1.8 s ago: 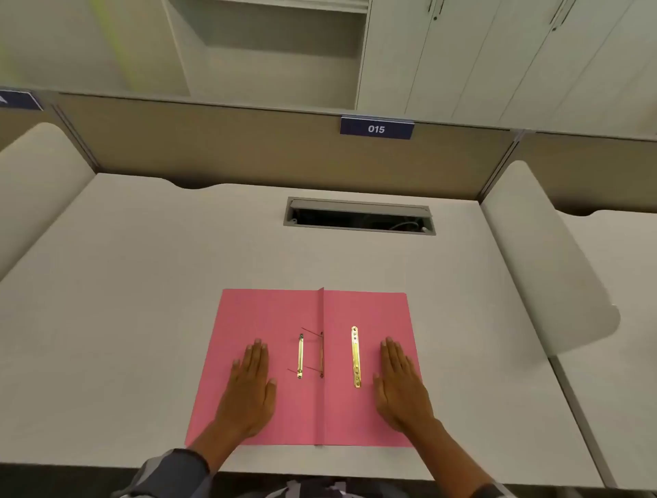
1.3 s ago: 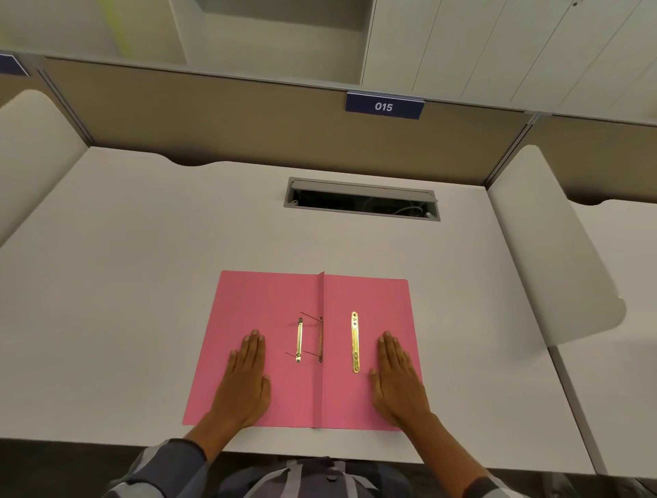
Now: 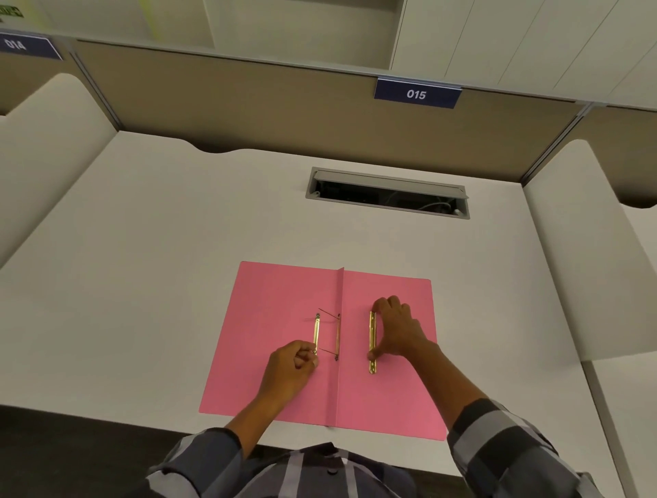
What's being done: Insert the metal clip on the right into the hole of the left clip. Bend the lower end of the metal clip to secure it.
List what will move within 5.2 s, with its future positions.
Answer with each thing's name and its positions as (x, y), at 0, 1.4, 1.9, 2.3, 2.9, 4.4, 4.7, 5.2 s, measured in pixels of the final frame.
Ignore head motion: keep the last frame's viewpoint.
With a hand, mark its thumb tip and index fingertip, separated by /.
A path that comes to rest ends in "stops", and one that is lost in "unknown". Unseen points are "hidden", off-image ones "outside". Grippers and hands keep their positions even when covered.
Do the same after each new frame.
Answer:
flat gold metal clip bar: (373, 341) (332, 333) (331, 332) (331, 330) (330, 330) (337, 337) stops
left hand: (314, 362)/(315, 350) (326, 360)/(327, 348) (325, 359)/(327, 348) (313, 326)/(317, 311) (320, 324)/(329, 311) (334, 372)/(339, 339) (340, 379)/(343, 338) (342, 383)/(343, 338)
right hand: (365, 360)/(376, 312) (332, 322)/(334, 298) (331, 323)/(332, 299) (334, 323)/(332, 297) (332, 323)/(329, 297) (337, 330)/(339, 307) (339, 332)/(341, 306) (344, 324)/(340, 304)

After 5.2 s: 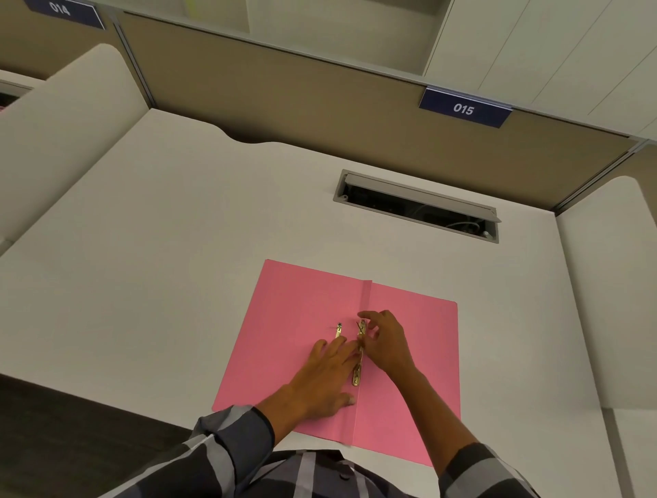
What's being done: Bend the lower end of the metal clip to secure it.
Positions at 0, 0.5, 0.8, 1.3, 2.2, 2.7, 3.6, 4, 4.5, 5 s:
left hand: (356, 400)/(361, 352) (357, 403)/(360, 352) (356, 403)/(360, 351) (355, 401)/(359, 351) (354, 401)/(357, 350) (354, 403)/(357, 352) (346, 404)/(360, 349) stops
right hand: (363, 338)/(360, 316) (374, 329)/(371, 328) (372, 326)/(368, 324) (369, 323)/(364, 321) (368, 321)/(360, 319) (381, 322)/(370, 312) (362, 393)/(356, 391) (355, 387)/(352, 394) (353, 392)/(350, 396) (352, 408)/(359, 390)

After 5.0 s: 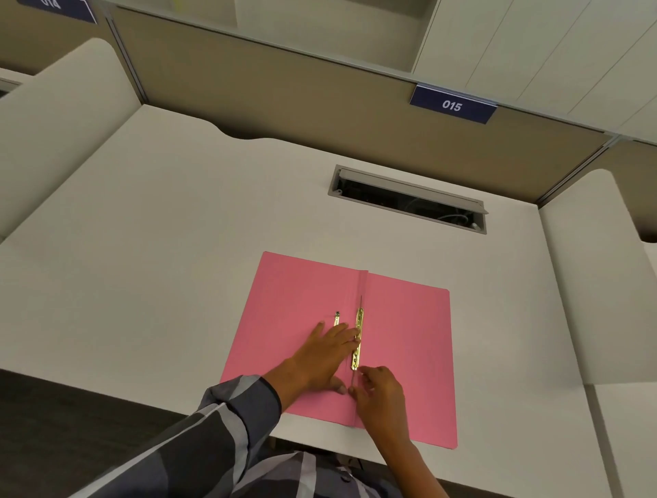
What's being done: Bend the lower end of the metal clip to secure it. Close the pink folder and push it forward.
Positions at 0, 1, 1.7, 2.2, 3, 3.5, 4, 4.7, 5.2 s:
pink folder: (348, 345) (349, 347) (359, 347) (408, 358) (422, 357) (417, 359) (417, 357) (418, 353) (389, 294)
left hand: (345, 390)/(359, 337) (268, 307)/(245, 305) (269, 283)/(279, 281) (371, 300)/(374, 285) (359, 342)/(350, 333) (357, 346)/(347, 335) (359, 343)/(348, 336) (356, 341)/(363, 335) (333, 281)/(331, 271)
right hand: (352, 391)/(359, 374) (348, 394)/(356, 364) (349, 390)/(357, 361) (389, 318)/(376, 312) (490, 343)/(455, 350) (466, 357)/(459, 366) (469, 362)/(466, 373) (469, 384)/(453, 374) (442, 323)/(426, 311)

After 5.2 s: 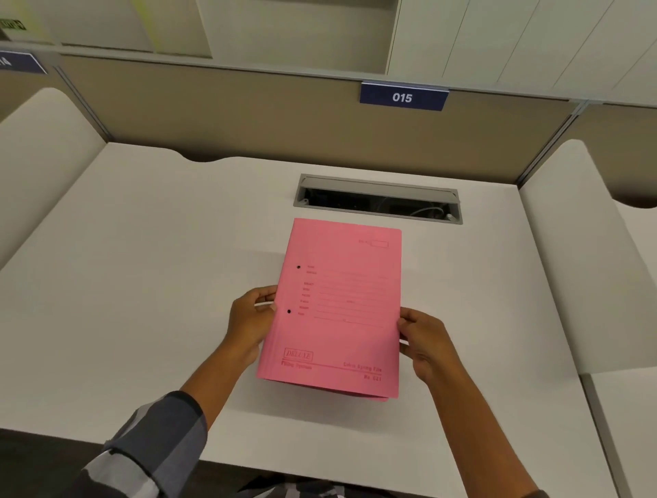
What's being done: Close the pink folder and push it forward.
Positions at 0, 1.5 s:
pink folder: (338, 305) (219, 201)
left hand: (284, 297)/(281, 287) (174, 196)/(184, 191)
right hand: (402, 327)/(383, 316) (262, 210)/(252, 208)

